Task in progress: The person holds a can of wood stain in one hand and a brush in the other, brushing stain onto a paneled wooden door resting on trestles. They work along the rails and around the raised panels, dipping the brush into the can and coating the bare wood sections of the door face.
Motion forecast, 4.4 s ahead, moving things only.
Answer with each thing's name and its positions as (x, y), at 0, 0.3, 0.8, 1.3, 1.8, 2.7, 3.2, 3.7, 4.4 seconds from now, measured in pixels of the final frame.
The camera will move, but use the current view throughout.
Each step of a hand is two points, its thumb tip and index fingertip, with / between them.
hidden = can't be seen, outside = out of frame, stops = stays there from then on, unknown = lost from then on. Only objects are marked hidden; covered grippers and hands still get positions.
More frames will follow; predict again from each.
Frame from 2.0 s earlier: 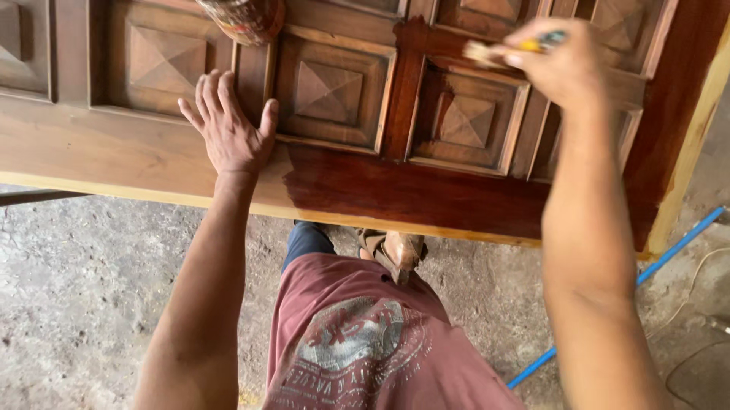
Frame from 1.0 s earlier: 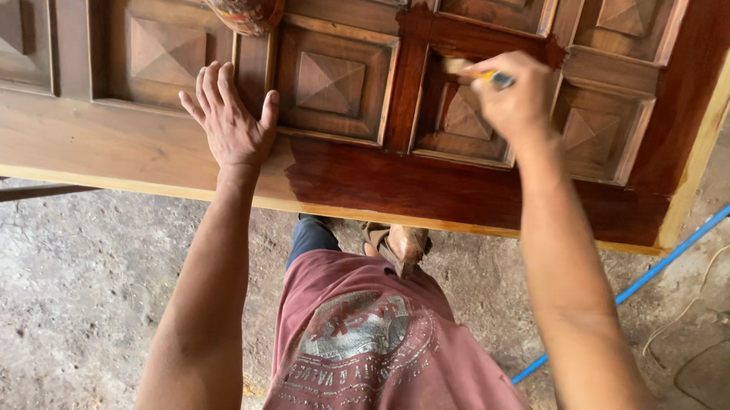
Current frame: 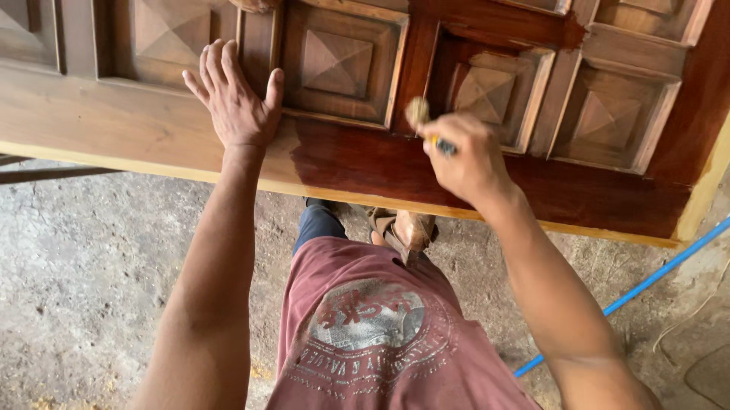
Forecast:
paintbrush with yellow handle: (431, 132) (494, 141) (490, 114) (456, 129) (468, 47) (504, 99) outside outside (563, 82)
left hand: (278, 69)/(228, 40) (282, 69)/(230, 40) (281, 69)/(230, 40) (277, 69)/(231, 39) (280, 67)/(231, 36) (282, 69)/(234, 38) (291, 54)/(234, 26) (293, 48)/(233, 18) (282, 66)/(233, 36)
right hand: (429, 125)/(426, 119) (488, 151)/(487, 141) (480, 127)/(480, 120) (472, 137)/(473, 130) (464, 46)/(468, 56) (489, 110)/(491, 108) outside unknown

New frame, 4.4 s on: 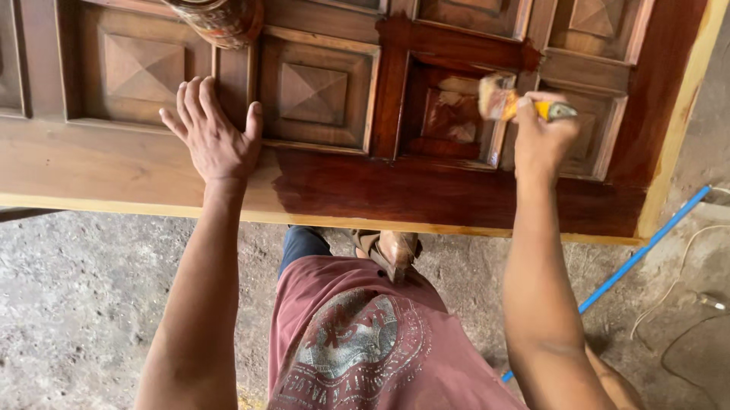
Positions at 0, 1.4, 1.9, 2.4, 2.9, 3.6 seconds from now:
paintbrush with yellow handle: (522, 106) (505, 135) (517, 95) (480, 159) (477, 155) (513, 157)
right hand: (509, 95)/(511, 97) (498, 133)/(500, 136) (517, 111)/(504, 106) (490, 155)/(482, 156) (472, 151)/(469, 150) (494, 145)/(502, 149)

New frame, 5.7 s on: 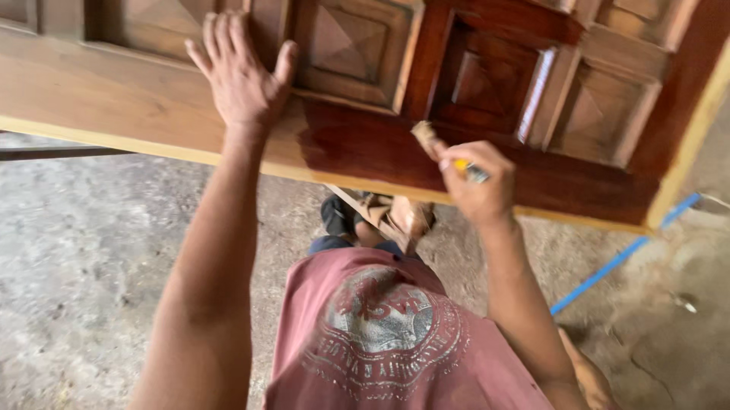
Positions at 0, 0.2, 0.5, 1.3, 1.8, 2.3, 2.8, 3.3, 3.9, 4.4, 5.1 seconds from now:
paintbrush with yellow handle: (449, 157) (551, 184) (486, 217) (555, 143) (569, 98) (560, 115) (619, 49) (526, 78) (473, 39) (464, 72) outside
left hand: (289, 44)/(236, 10) (263, 50)/(229, 16) (264, 157)/(230, 135) (419, 94)/(375, 66) (420, 100)/(372, 73) (415, 101)/(372, 76) (417, 101)/(370, 76) (428, 99)/(377, 74) (437, 100)/(385, 75) stops
right hand: (453, 162)/(454, 158) (535, 178)/(540, 174) (485, 218)/(492, 212) (551, 132)/(558, 128) (568, 95)/(568, 96) (560, 97)/(566, 111) (590, 60)/(590, 57) (516, 74)/(523, 68) (468, 24)/(472, 26) (454, 72)/(455, 72) outside

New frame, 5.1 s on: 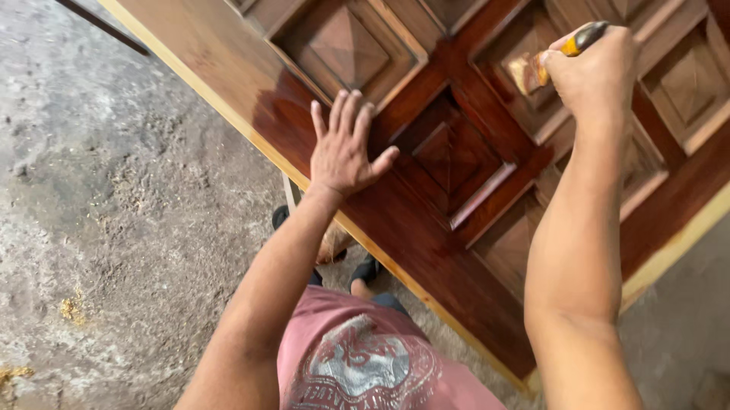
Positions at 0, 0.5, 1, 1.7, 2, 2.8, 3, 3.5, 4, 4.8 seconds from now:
paintbrush with yellow handle: (553, 59) outside outside (573, 29) (547, 27) (525, 67) (511, 56) (549, 103) (541, 101) (604, 88)

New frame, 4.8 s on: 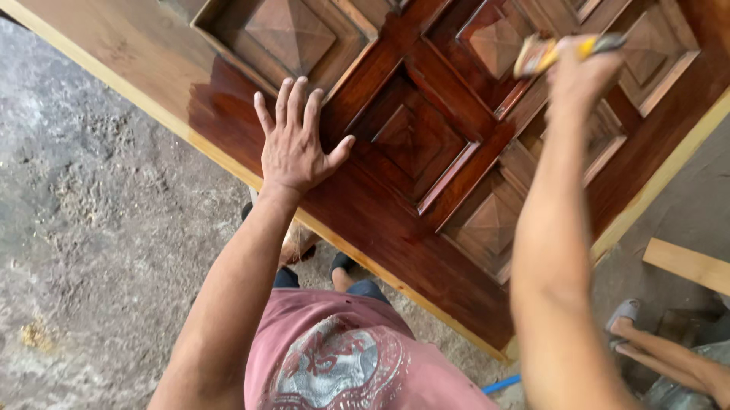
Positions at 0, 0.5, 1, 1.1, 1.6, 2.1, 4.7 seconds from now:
paintbrush with yellow handle: (561, 52) (528, 39) (513, 57) (487, 25) (516, 1) outside (503, 281)
right hand: (572, 45)/(575, 38) (534, 29)/(535, 29) (510, 40)/(504, 51) (493, 20)/(494, 29) outside outside (493, 273)/(496, 274)

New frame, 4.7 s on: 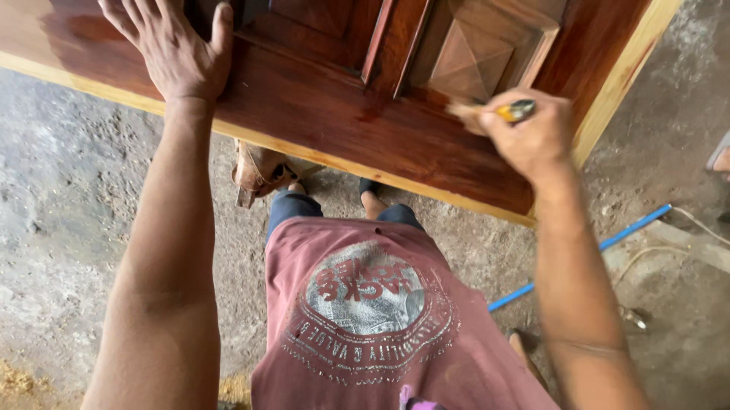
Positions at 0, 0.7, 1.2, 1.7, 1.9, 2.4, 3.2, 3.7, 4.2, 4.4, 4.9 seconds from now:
paintbrush with yellow handle: (493, 115) (493, 19) outside outside (496, 12) (557, 26) (479, 88) (472, 117) (489, 139) (471, 103) (464, 109)
right hand: (479, 109)/(483, 110) (473, 36)/(476, 33) outside outside/(470, 1) (494, 12)/(496, 12) (533, 19)/(530, 22) (458, 93)/(458, 84) (455, 117)/(456, 115) (470, 134)/(472, 131) (469, 115)/(473, 108) (469, 107)/(470, 105)

